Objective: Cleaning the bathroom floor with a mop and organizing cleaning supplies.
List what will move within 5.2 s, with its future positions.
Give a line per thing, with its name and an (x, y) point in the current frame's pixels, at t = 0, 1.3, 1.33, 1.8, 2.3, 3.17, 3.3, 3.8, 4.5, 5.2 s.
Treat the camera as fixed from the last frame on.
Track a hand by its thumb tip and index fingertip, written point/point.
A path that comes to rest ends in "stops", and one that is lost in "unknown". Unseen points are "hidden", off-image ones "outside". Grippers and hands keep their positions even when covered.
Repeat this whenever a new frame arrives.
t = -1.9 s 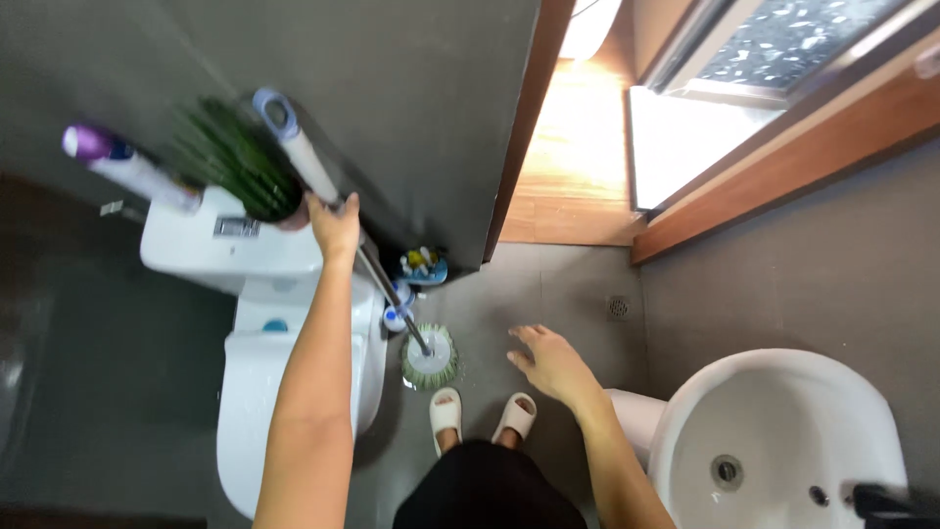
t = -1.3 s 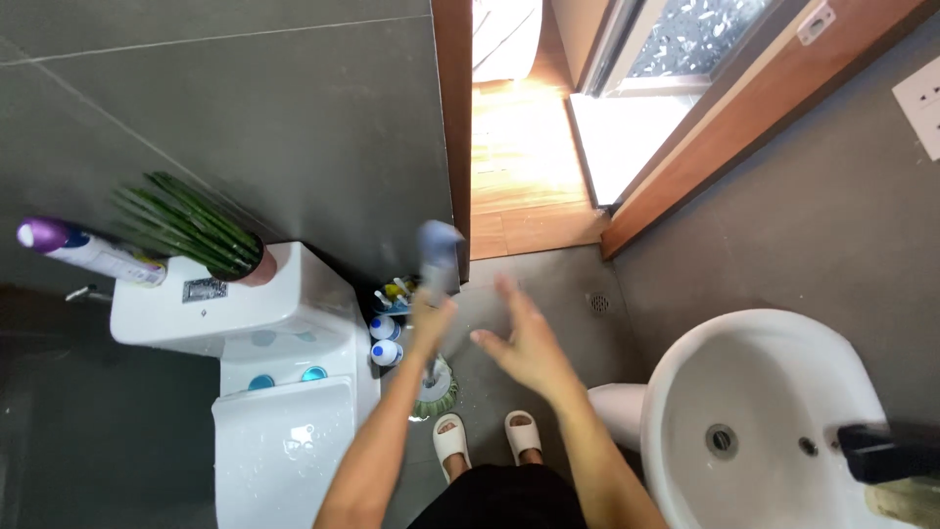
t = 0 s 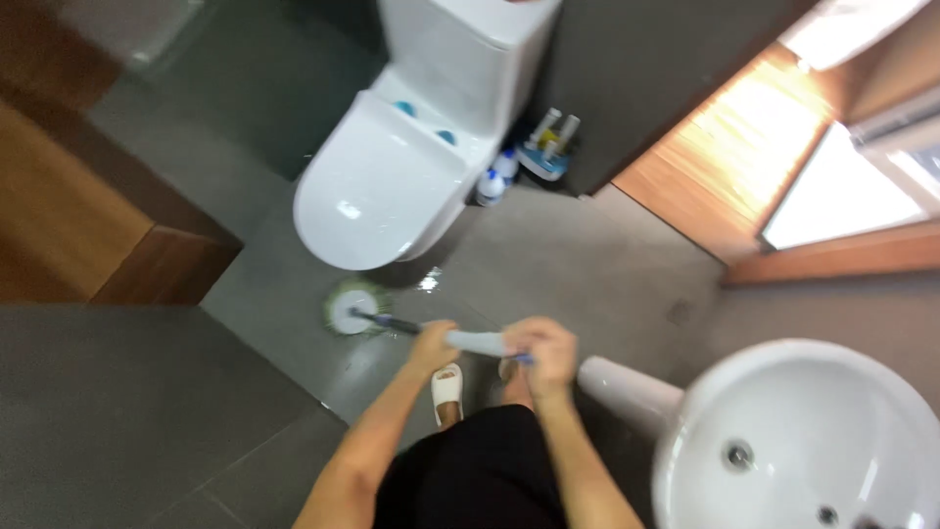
spin mop with green and white head: (411, 328) (572, 286) (563, 292) (314, 410) (256, 456) (172, 430) (194, 447) (222, 367) (182, 366) (117, 182)
left hand: (456, 346)/(457, 328) (623, 303)/(623, 295) (616, 307)/(615, 299) (391, 384)/(383, 373) (373, 404)/(358, 409) (285, 404)/(264, 397) (294, 407)/(300, 407) (302, 365)/(296, 352) (282, 380)/(275, 371) (237, 239)/(220, 207)
right hand: (532, 344)/(514, 339) (754, 290)/(741, 318) (746, 291)/(732, 319) (373, 413)/(379, 431) (354, 445)/(349, 461) (234, 468)/(245, 468) (269, 483)/(278, 484) (259, 415)/(269, 422) (214, 428)/(229, 436) (162, 218)/(175, 225)

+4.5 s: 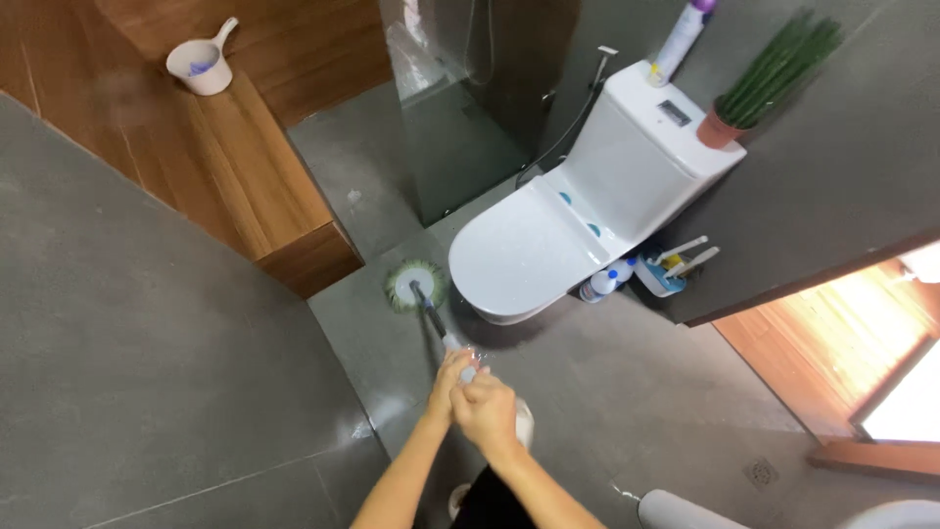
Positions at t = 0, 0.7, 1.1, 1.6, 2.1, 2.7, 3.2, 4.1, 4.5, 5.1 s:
spin mop with green and white head: (439, 326) (411, 183) (384, 134) (276, 53) (288, 61) (301, 46) (292, 27) (264, 23) (278, 6) (287, 4)
left hand: (476, 374)/(474, 364) (454, 249)/(450, 220) (432, 182)/(416, 154) (292, 130)/(278, 115) (335, 125)/(330, 95) (330, 98)/(311, 78) (337, 63)/(329, 57) (306, 67)/(306, 70) (316, 40)/(312, 40) (312, 50)/(305, 42)
right hand: (459, 387)/(465, 399) (441, 211)/(444, 220) (425, 159)/(429, 168) (297, 78)/(299, 64) (327, 101)/(328, 91) (331, 74)/(330, 70) (302, 23)/(303, 16) (255, 24)/(268, 44) outside/(273, 14) (261, 19)/(271, 33)

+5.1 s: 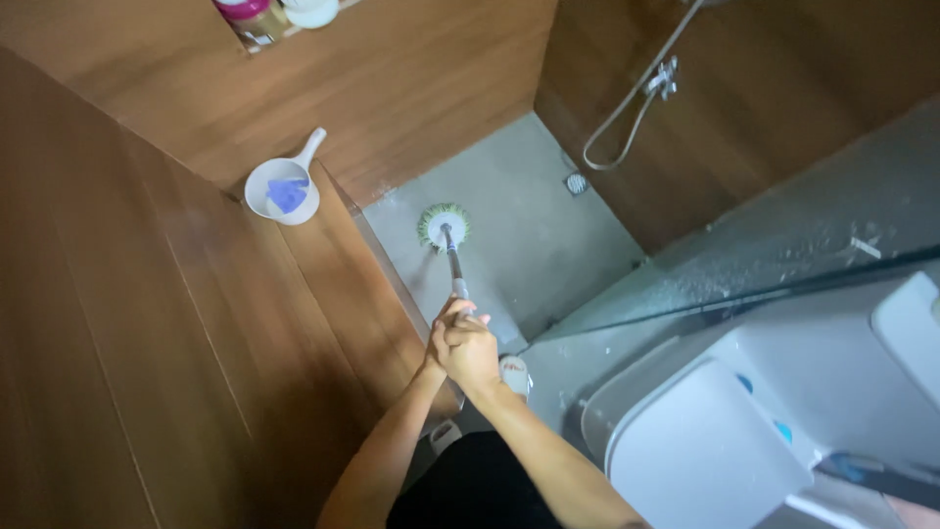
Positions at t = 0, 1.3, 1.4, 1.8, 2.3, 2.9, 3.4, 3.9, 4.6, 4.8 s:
spin mop with green and white head: (455, 269) (448, 266) (458, 265) (476, 208) (490, 187) (513, 184) (503, 203) (522, 187) (488, 239) (512, 217)
left hand: (484, 320)/(473, 309) (452, 325)/(454, 329) (461, 320)/(461, 323) (469, 249)/(475, 256) (490, 247)/(477, 245) (478, 256)/(465, 246) (482, 245)/(477, 235) (494, 235)/(491, 222) (457, 273)/(449, 275) (480, 253)/(469, 238)
right hand: (434, 329)/(449, 347) (438, 335)/(460, 320) (434, 338)/(436, 345) (454, 274)/(461, 276) (453, 266)/(452, 267) (501, 233)/(505, 239) (478, 269)/(472, 274) (499, 228)/(498, 235) (439, 272)/(424, 279) (471, 253)/(463, 256)

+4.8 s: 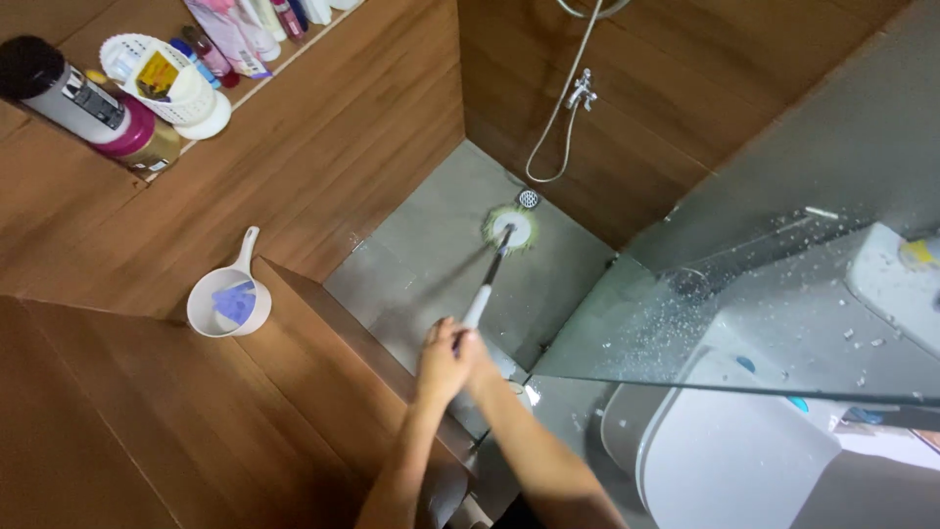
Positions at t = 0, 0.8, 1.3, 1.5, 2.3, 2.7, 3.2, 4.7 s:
spin mop with green and white head: (489, 278) (467, 325) (521, 288) (515, 286) (476, 335) (529, 308) (475, 348) (527, 309)
left hand: (469, 336)/(451, 318) (413, 385)/(410, 409) (500, 352)/(487, 348) (489, 362)/(477, 366) (388, 386)/(402, 401) (494, 378)/(477, 398) (368, 388)/(368, 418) (480, 354)/(472, 375)
right hand: (456, 322)/(448, 329) (415, 355)/(414, 358) (490, 320)/(492, 327) (486, 322)/(485, 328) (438, 383)/(429, 371) (503, 368)/(492, 348) (425, 394)/(425, 382) (500, 361)/(496, 346)

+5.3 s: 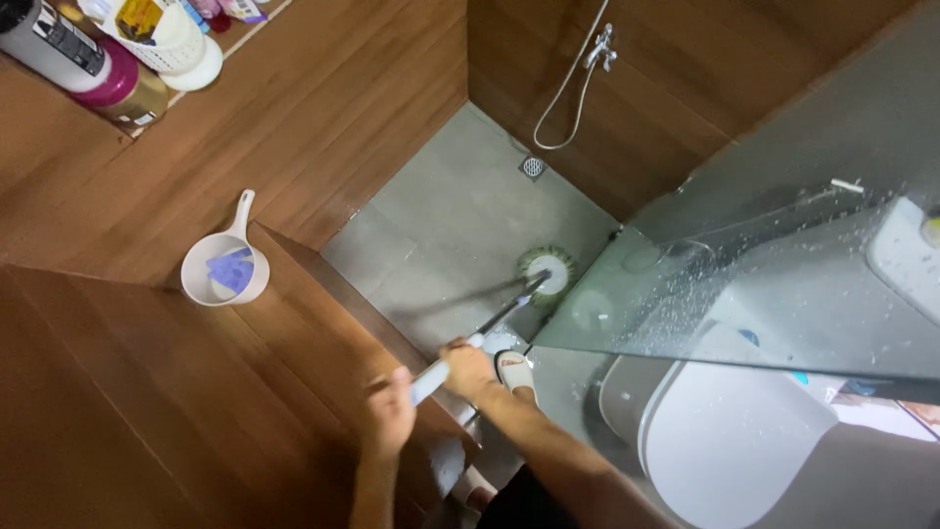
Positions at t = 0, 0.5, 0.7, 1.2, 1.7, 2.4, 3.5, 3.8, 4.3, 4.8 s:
spin mop with green and white head: (485, 328) (536, 292) (472, 337) (404, 401) (445, 367) (535, 298) (484, 204) (465, 192) (411, 339) (482, 419)
left hand: (403, 373)/(412, 400) (499, 356)/(484, 365) (396, 405)/(392, 417) (287, 460)/(297, 482) (344, 453)/(363, 449) (532, 369)/(523, 379) (444, 348)/(449, 366) (435, 367)/(438, 374) (437, 400)/(443, 403) (512, 448)/(507, 439)
right hand: (447, 374)/(447, 363) (508, 337)/(499, 323) (424, 385)/(429, 375) (361, 437)/(357, 430) (413, 409)/(404, 403) (515, 332)/(489, 353) (499, 248)/(489, 254) (470, 247)/(468, 250) (454, 418)/(448, 373) (546, 486)/(534, 454)

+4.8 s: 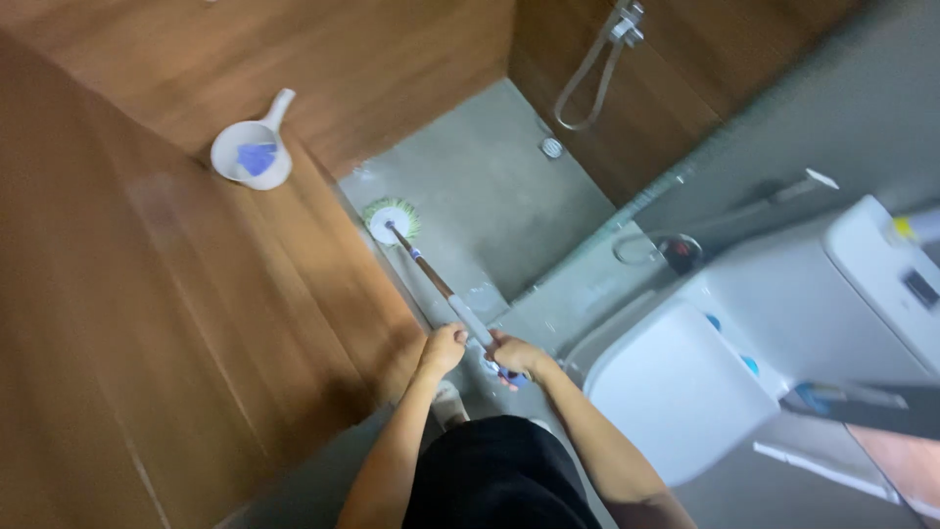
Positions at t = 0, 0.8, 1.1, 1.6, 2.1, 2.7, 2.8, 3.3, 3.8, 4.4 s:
spin mop with green and white head: (444, 289) (602, 400) (715, 439) (696, 375) (664, 308) (655, 328) (664, 319) (659, 344) (679, 326) (663, 340)
left hand: (465, 329)/(463, 325) (620, 384)/(608, 361) (690, 409)/(689, 388) (654, 396)/(658, 382) (622, 324)/(623, 351) (612, 359)/(601, 374) (618, 350)/(608, 362) (608, 367)/(601, 388) (640, 347)/(635, 352) (626, 365)/(625, 369)
right hand: (486, 355)/(483, 334) (686, 409)/(696, 433) (834, 476)/(816, 502) (640, 448)/(661, 464) (614, 349)/(618, 366) (606, 358)/(601, 383) (611, 349)/(605, 370) (616, 372)/(611, 397) (626, 361)/(621, 385) (609, 398)/(614, 414)

